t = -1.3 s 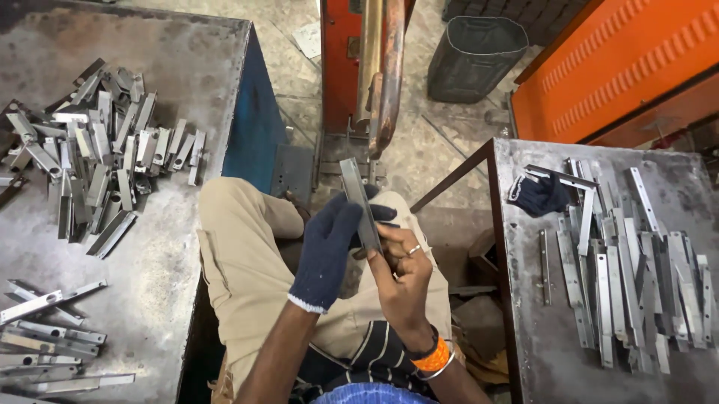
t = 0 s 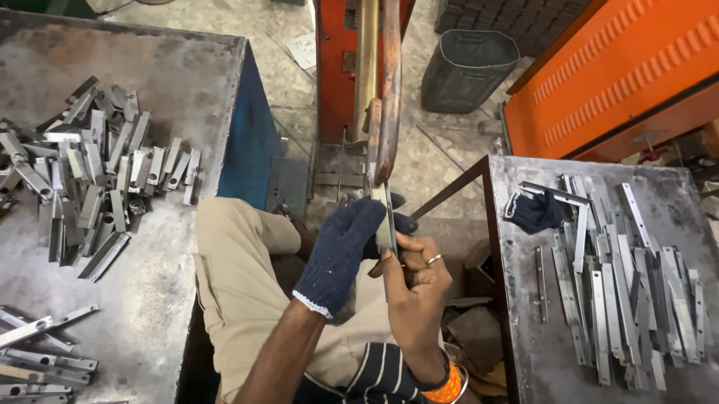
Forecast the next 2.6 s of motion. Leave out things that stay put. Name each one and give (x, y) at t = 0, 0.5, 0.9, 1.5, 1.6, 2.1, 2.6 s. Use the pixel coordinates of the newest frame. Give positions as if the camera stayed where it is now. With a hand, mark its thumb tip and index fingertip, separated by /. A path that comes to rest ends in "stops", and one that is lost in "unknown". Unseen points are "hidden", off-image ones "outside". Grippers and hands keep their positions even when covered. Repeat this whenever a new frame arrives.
grey metal channel bar: (383, 219) (377, 209) (370, 175) (374, 186) (375, 183) (262, 203) hidden
left hand: (375, 207)/(398, 205) (368, 200)/(382, 196) (362, 208)/(355, 178) (374, 227)/(363, 190) (376, 237)/(364, 199) (257, 225)/(278, 222) outside/(35, 403)
right hand: (387, 253)/(392, 242) (377, 259)/(389, 224) (370, 210)/(380, 182) (381, 237)/(384, 202) (382, 235)/(387, 209) (276, 242)/(273, 215) (208, 341)/(209, 326)

